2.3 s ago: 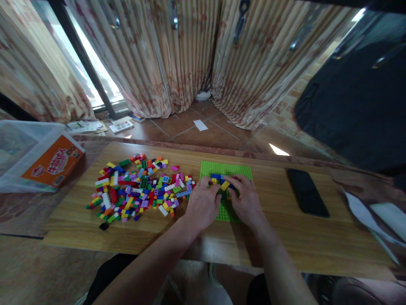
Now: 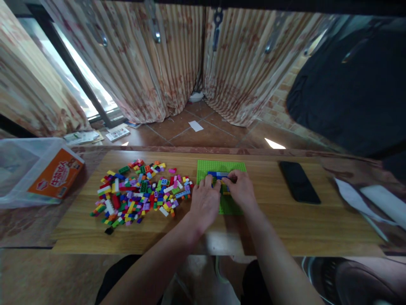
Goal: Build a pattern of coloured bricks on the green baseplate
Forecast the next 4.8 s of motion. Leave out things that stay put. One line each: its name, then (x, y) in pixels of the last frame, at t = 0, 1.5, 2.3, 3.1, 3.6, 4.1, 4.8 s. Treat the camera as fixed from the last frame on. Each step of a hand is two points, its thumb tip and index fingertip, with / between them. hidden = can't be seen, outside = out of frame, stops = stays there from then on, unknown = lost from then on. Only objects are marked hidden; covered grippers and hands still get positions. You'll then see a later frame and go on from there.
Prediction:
left hand: (218, 194)/(220, 184) (210, 190)/(215, 180) (217, 216)/(221, 201) (217, 213)/(221, 204) (219, 215)/(222, 203) (210, 201)/(212, 187) (150, 165)/(149, 157)
right hand: (225, 177)/(228, 180) (229, 180)/(229, 180) (226, 197)/(226, 196) (226, 196)/(226, 195) (228, 195)/(226, 195) (231, 183)/(231, 189) (180, 218)/(177, 218)

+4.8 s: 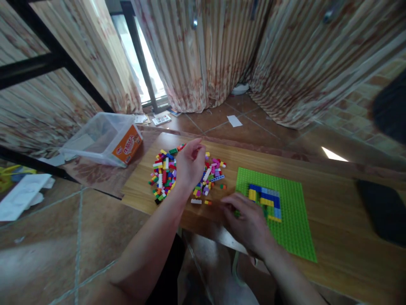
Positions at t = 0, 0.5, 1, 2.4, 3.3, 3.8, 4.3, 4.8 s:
small purple brick: hidden hidden hidden hidden (263, 195) (265, 204) stops
small orange and yellow brick: (208, 202) (206, 201) (214, 187) hidden hidden hidden hidden hidden
left hand: (203, 149)/(203, 141) (193, 146)/(192, 140) (185, 144)/(185, 138) (184, 144)/(184, 139) (239, 181)/(246, 182) (255, 204)/(261, 210) (257, 208)/(261, 208) (257, 208)/(260, 205)
right hand: (224, 206)/(220, 205) (206, 203)/(206, 202) (213, 190)/(212, 192) (186, 189)/(184, 186) (264, 198)/(261, 195) (265, 206)/(262, 202) (266, 205)/(263, 202) (268, 202)/(267, 202)

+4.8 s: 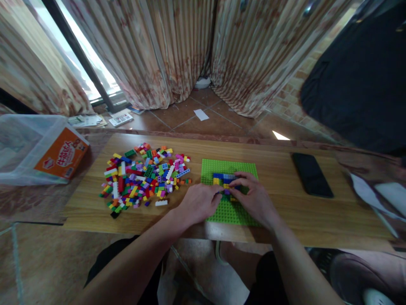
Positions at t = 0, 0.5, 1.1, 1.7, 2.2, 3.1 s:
left hand: (220, 195)/(224, 192) (221, 201)/(224, 196) (219, 204)/(223, 196) (214, 186)/(217, 187) (215, 189)/(215, 192) (216, 191)/(217, 192)
right hand: (229, 188)/(229, 188) (229, 188)/(229, 186) (229, 188)/(227, 184) (229, 184)/(232, 178) stops

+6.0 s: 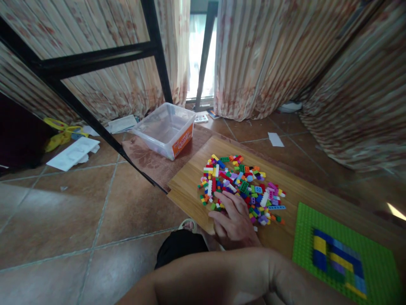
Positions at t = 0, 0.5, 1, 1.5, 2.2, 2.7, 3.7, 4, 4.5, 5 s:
dark green brick: (244, 186) (244, 186) (257, 184) (329, 207) (356, 243) (340, 254) (334, 253) (334, 253) (331, 250) (329, 251)
right hand: (218, 218)/(210, 216) (253, 201)/(247, 190) (255, 188)/(253, 177) (318, 213)/(322, 198) (353, 255)/(352, 233) (343, 263)/(340, 248) (356, 257)/(350, 254) (344, 255)/(348, 257) (339, 254)/(346, 253) (331, 260)/(328, 244)

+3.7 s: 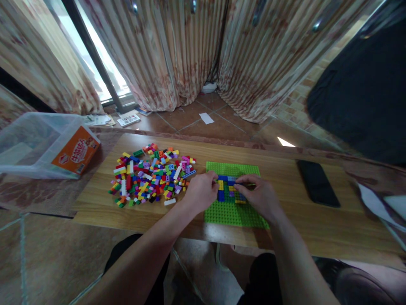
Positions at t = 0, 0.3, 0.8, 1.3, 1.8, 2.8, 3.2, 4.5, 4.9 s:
right hand: (235, 185)/(235, 184) (232, 187)/(236, 187) (231, 188)/(236, 185) (227, 195)/(224, 186) (227, 187)/(225, 182) (230, 179)/(229, 179) (229, 180)/(229, 179) (230, 188)/(229, 180) (230, 186)/(229, 180)

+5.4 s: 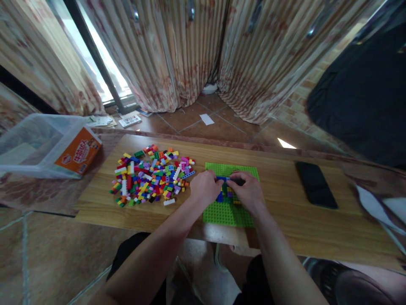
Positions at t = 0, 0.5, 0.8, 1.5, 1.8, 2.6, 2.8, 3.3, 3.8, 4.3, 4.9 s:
left hand: (221, 180)/(216, 182) (221, 183)/(216, 182) (223, 196)/(218, 186) (207, 171)/(210, 168) (170, 154)/(175, 154) (181, 167)/(185, 170) (192, 176)/(194, 179) (196, 173)/(194, 174) (194, 174)/(193, 172) (194, 175)/(192, 172) (191, 171)/(191, 166)
right hand: (228, 181)/(229, 179) (229, 181)/(229, 181) (237, 173)/(236, 174) (223, 167)/(223, 168) (184, 189)/(182, 185) (188, 181)/(185, 177) (193, 178)/(189, 173) (196, 174)/(195, 168) (200, 170)/(198, 172) (194, 174)/(191, 171) (198, 176)/(194, 177)

